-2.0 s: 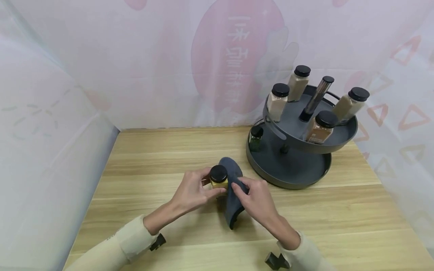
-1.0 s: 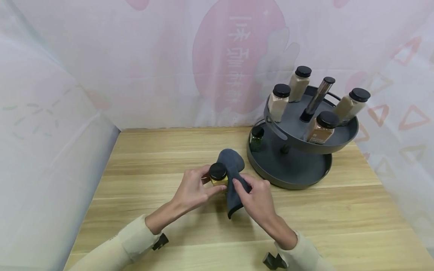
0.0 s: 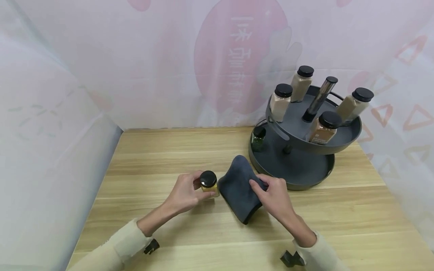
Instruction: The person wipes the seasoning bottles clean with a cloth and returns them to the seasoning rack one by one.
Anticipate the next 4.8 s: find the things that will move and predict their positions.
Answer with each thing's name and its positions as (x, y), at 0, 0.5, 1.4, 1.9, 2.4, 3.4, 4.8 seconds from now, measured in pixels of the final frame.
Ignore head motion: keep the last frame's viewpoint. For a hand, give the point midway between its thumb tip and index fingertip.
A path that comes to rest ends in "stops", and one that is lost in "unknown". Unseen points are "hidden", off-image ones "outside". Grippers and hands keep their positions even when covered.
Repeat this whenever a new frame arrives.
yellow seasoning bottle with black cap: (209, 184) (208, 187) (207, 189) (208, 189) (212, 188) (219, 189) (219, 185)
dark gray cloth: (241, 189) (242, 189) (242, 190) (242, 190) (242, 190) (236, 181) (232, 175)
left hand: (209, 187) (207, 190) (204, 187) (205, 190) (212, 190) (218, 192) (218, 188)
right hand: (244, 180) (248, 180) (248, 181) (247, 182) (246, 183) (234, 180) (228, 178)

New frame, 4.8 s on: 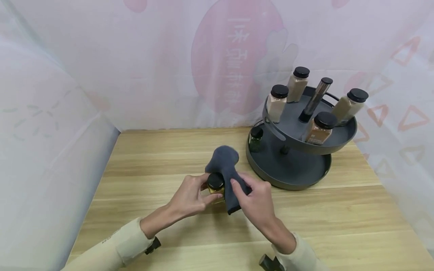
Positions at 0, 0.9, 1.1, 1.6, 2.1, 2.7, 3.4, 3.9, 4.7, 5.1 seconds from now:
yellow seasoning bottle with black cap: (216, 186) (215, 185) (215, 185) (213, 183) (213, 182) (213, 179) (216, 180) (215, 180) (211, 188) (207, 189)
dark gray cloth: (229, 175) (229, 172) (227, 177) (227, 175) (228, 173) (227, 177) (230, 189) (229, 184) (239, 181) (242, 181)
left hand: (216, 189) (215, 189) (214, 188) (212, 184) (213, 183) (213, 182) (215, 181) (215, 182) (210, 191) (206, 192)
right hand: (225, 179) (227, 175) (224, 177) (223, 177) (225, 175) (222, 178) (223, 178) (223, 180) (240, 173) (245, 173)

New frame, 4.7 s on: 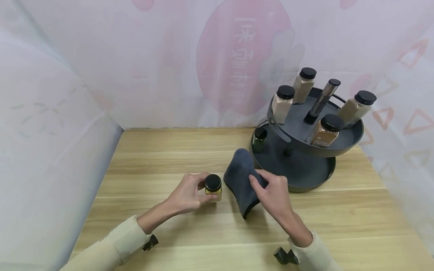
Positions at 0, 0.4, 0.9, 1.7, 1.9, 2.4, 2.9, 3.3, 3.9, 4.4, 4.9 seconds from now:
dark gray cloth: (243, 182) (245, 182) (246, 183) (246, 183) (245, 184) (242, 185) (240, 186) (234, 180) (231, 175) stops
right hand: (244, 174) (248, 174) (248, 175) (248, 175) (247, 175) (244, 177) (240, 179) (230, 178) stops

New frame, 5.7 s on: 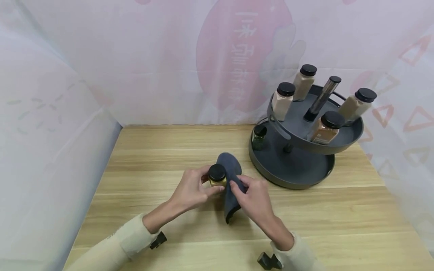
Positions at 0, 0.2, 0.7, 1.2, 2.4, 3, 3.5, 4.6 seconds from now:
yellow seasoning bottle with black cap: (218, 178) (217, 179) (215, 179) (214, 178) (212, 186) stops
dark gray cloth: (232, 186) (232, 182) (230, 182) (230, 180) (239, 183) (245, 183) stops
left hand: (217, 182) (216, 184) (215, 183) (214, 182) (212, 191) (210, 191) (210, 193) (215, 184)
right hand: (225, 180) (227, 176) (225, 176) (225, 175) (242, 174) (249, 174) stops

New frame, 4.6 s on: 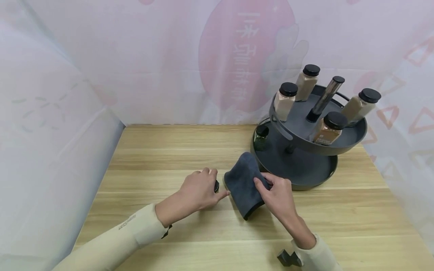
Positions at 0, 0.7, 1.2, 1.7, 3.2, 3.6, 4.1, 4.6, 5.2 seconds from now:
yellow seasoning bottle with black cap: (214, 188) (216, 189) (213, 188) (217, 178) (217, 169) (218, 169) (217, 168) (215, 166) (214, 164)
dark gray cloth: (245, 184) (244, 185) (244, 185) (247, 182) (247, 164) (243, 168) stops
left hand: (216, 183) (212, 191) (208, 189) (213, 176) (207, 168) (207, 167) (206, 167) (207, 165) (205, 163)
right hand: (249, 177) (249, 177) (249, 177) (249, 175) (246, 172) (243, 170) (242, 169) (240, 172) (238, 171)

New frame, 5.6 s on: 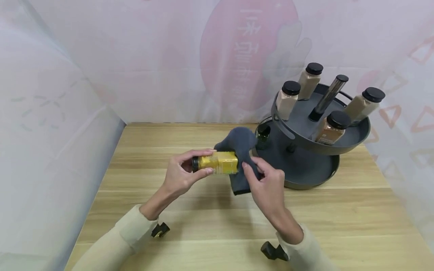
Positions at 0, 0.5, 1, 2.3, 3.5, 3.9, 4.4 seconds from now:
yellow seasoning bottle with black cap: (216, 163) (217, 164) (210, 164) (209, 198) (213, 204) stops
dark gray cloth: (241, 158) (239, 158) (239, 183) (221, 123) (205, 139) (207, 145) (209, 148)
left hand: (206, 163) (206, 164) (201, 163) (205, 198) (211, 205) (214, 206) (216, 205)
right hand: (238, 162) (236, 161) (238, 172) (220, 112) (206, 145) (205, 154) (205, 162)

